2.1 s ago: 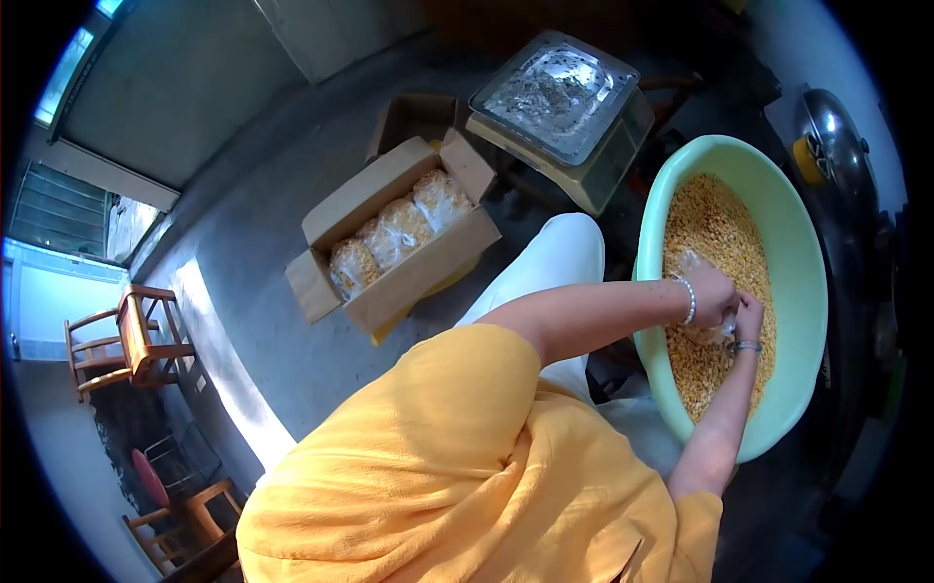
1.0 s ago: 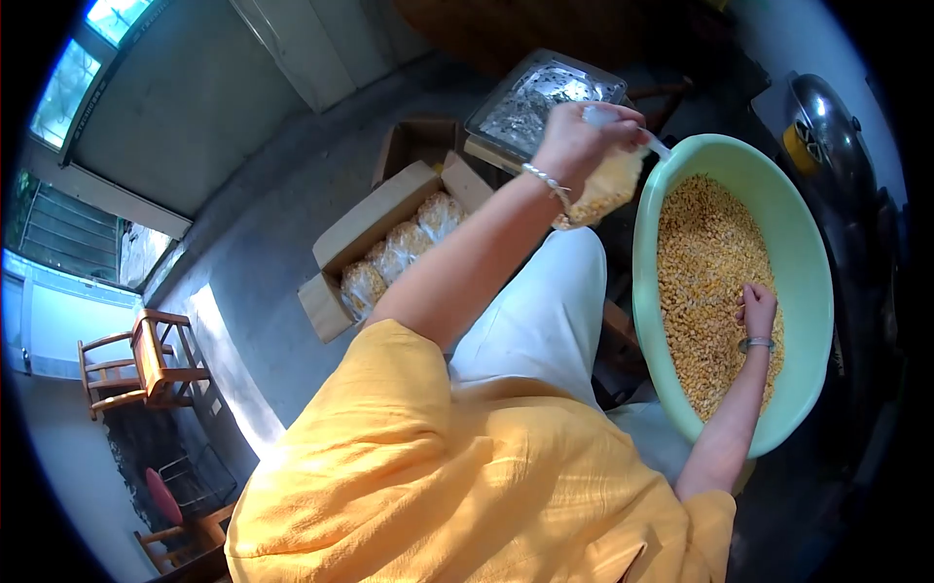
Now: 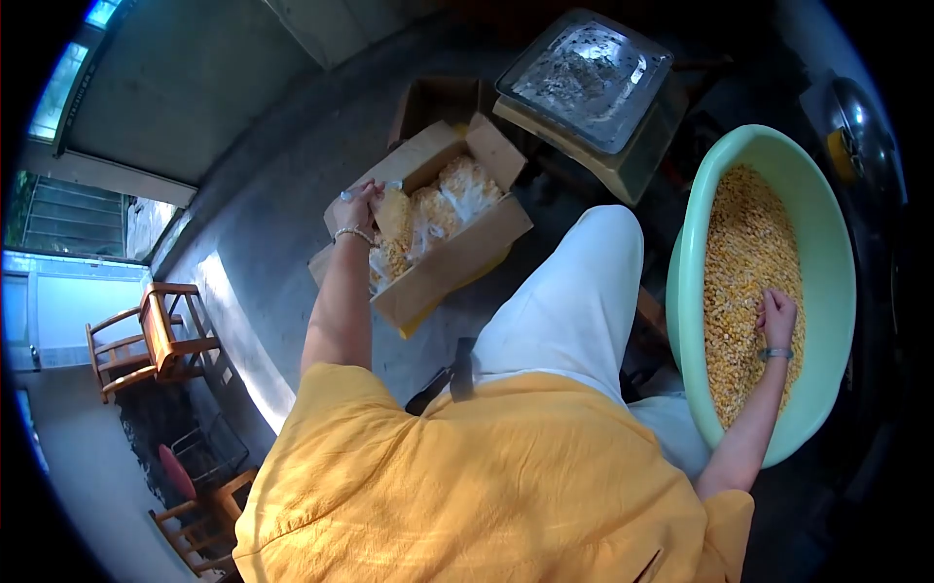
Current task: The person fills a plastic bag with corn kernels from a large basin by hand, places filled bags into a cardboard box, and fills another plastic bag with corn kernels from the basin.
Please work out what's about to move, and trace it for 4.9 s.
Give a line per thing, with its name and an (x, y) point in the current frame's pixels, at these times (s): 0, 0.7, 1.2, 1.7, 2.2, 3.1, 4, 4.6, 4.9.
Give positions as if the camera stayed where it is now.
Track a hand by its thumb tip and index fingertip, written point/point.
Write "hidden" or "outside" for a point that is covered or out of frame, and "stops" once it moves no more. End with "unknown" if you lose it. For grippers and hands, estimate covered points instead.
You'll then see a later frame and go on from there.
tied clear bag of corn kernels: (393, 219) (394, 241) (396, 241) (395, 239) (397, 238) stops
left hand: (371, 183)/(372, 178) (366, 230)/(366, 223) (375, 241)/(373, 235) (388, 247)/(381, 239) (381, 240)/(375, 233) (394, 252)/(389, 231) (410, 256)/(407, 254) (407, 259)/(405, 259) (396, 251)/(393, 248)

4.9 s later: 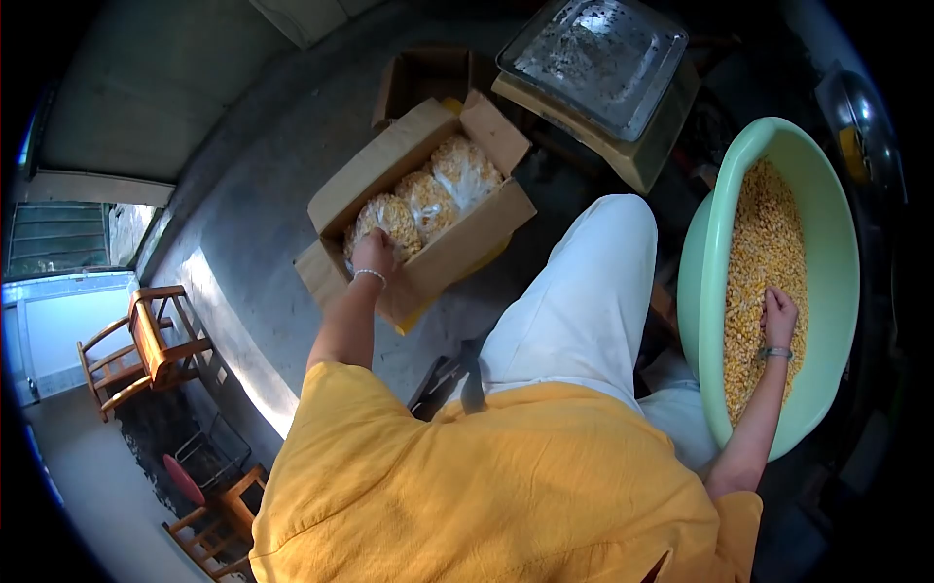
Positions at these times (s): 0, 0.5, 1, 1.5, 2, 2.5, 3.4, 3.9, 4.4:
left hand: (388, 245)/(385, 241) (391, 256)/(389, 253) (395, 248)/(391, 246) (427, 222)/(426, 217) (426, 229)/(427, 225) (407, 215)/(383, 198) (393, 235)/(383, 225) (461, 204)/(460, 187) (476, 192)/(469, 186)

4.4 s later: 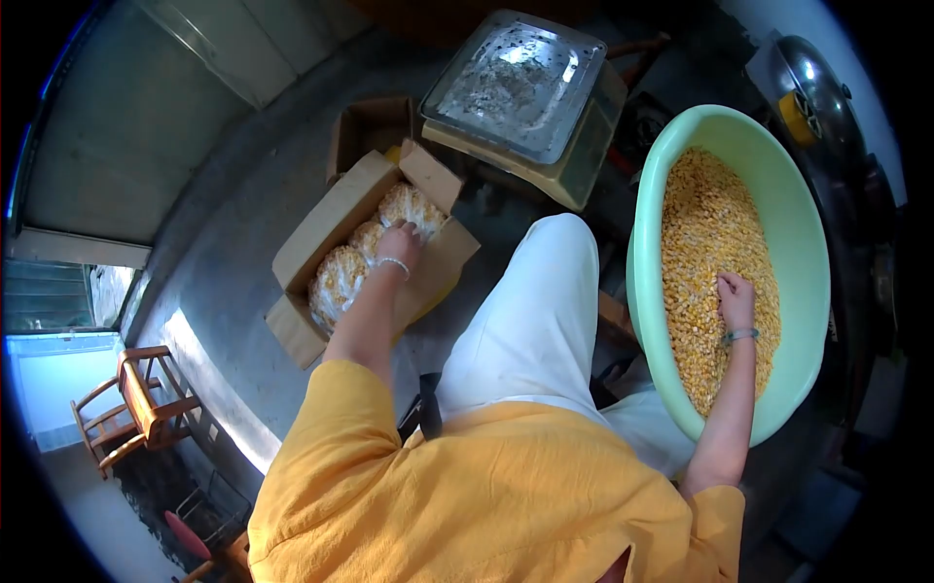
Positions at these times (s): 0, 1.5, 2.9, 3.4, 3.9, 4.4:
right hand: (719, 278)/(716, 277) (743, 319)/(742, 313) (730, 472)/(733, 467) (706, 438)/(704, 441) (697, 473)/(699, 473) (685, 484)/(681, 479)

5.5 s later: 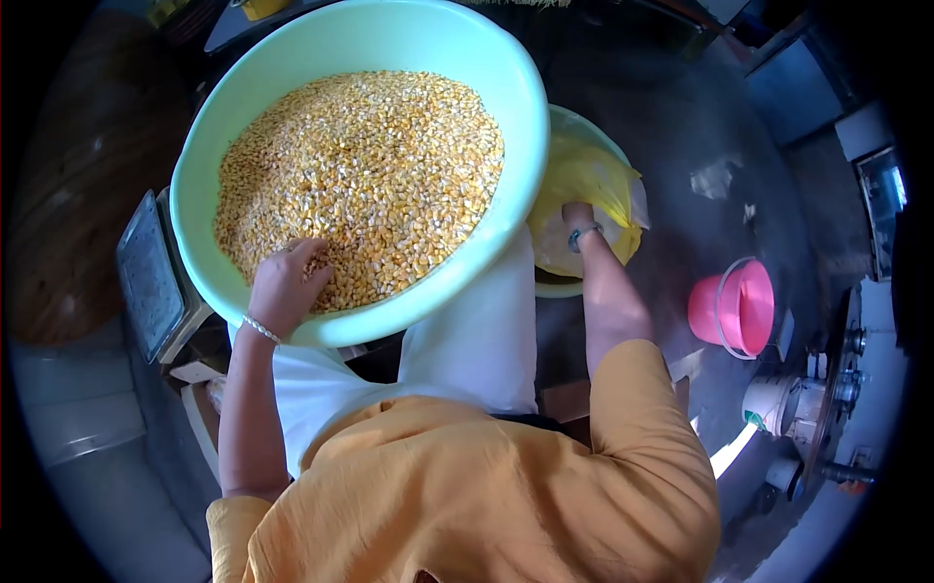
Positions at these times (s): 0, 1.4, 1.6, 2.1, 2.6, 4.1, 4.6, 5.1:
thin clear plastic bag with handles: hidden (626, 270) (632, 247) (495, 141) (437, 201) (339, 231) (334, 227) (321, 239)
left hand: (327, 271)/(323, 248) (328, 275)/(322, 248) (326, 275)/(322, 249) (325, 276)/(290, 204) (324, 256)/(338, 241) (234, 254)/(244, 246) (231, 247)/(242, 233) (231, 248)/(227, 232)
right hand: (562, 206)/(563, 203) (640, 257)/(635, 249) (656, 232)/(649, 227) (523, 83)/(497, 81) (521, 145)/(510, 145) (600, 250)/(596, 247) (572, 241)/(579, 235) (588, 252)/(585, 249)

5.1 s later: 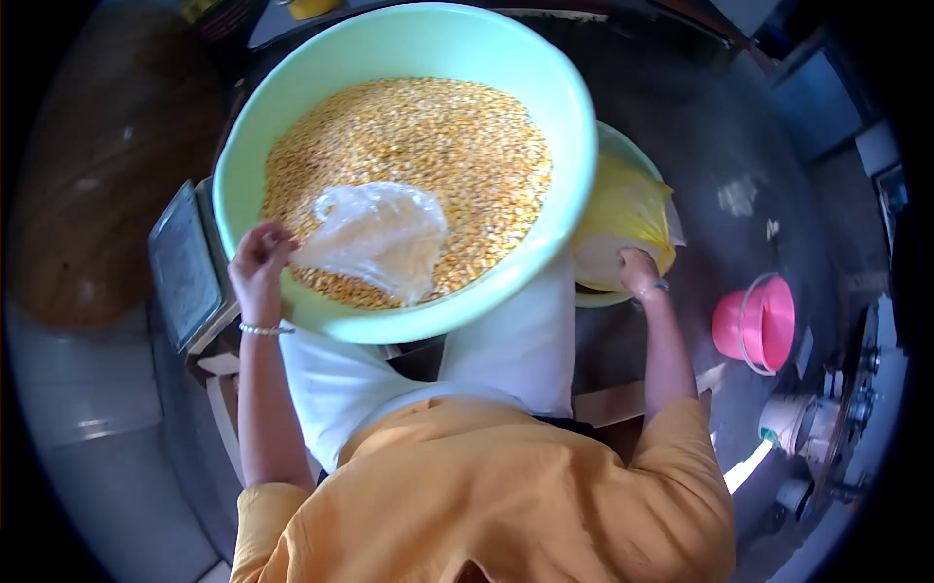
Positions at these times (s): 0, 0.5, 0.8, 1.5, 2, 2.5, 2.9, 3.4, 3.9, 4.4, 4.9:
thin clear plastic bag with handles: (376, 238) (357, 248) (337, 249) (324, 261) (318, 269) (305, 276) (305, 257) (319, 228) (318, 222) (325, 228) (317, 230)
left hand: (284, 241)/(280, 224) (268, 232)/(285, 220) (235, 245)/(257, 230) (269, 245)/(272, 240) (282, 259)/(282, 240) (290, 245)/(292, 241) (234, 218)/(244, 219) (294, 235)/(295, 219) (315, 254)/(300, 221) (331, 272)/(331, 252) (278, 234)/(271, 237)
right hand: (624, 263)/(621, 260) (365, 227)/(319, 199) (305, 280)/(284, 274) (381, 246)/(387, 253) (367, 242)/(358, 261) (286, 278)/(267, 277) (346, 262)/(328, 234) (351, 236)/(323, 188) (337, 213)/(334, 202) (355, 201)/(348, 198) (335, 217)/(327, 217)

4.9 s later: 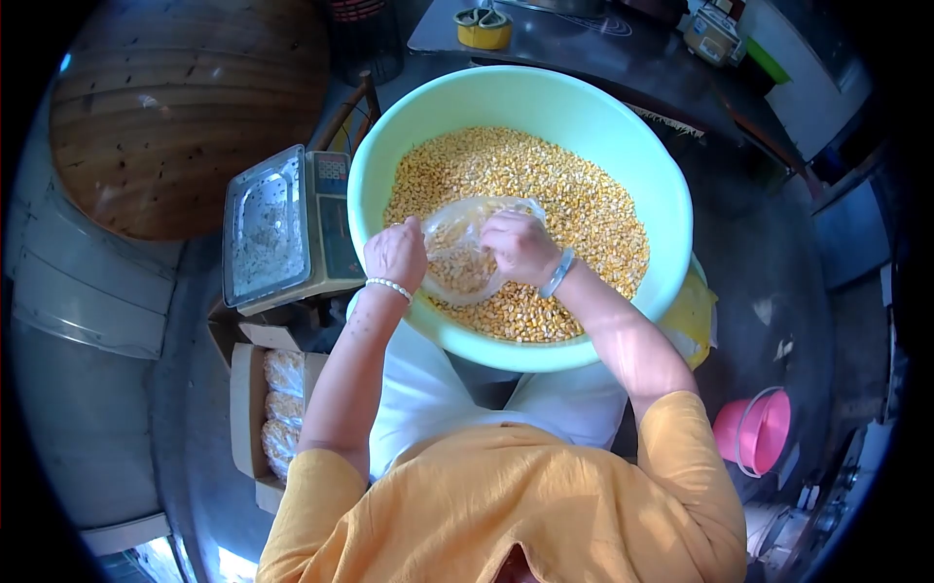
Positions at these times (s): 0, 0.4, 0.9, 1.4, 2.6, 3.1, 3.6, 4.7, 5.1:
right hand: (493, 246)/(484, 244) (555, 178)/(544, 168) (530, 224)/(538, 223) (544, 209)/(551, 217) (504, 219)/(491, 195) (554, 205)/(559, 199) (523, 223)/(538, 223) (479, 201)/(482, 213) (453, 225)/(460, 227)

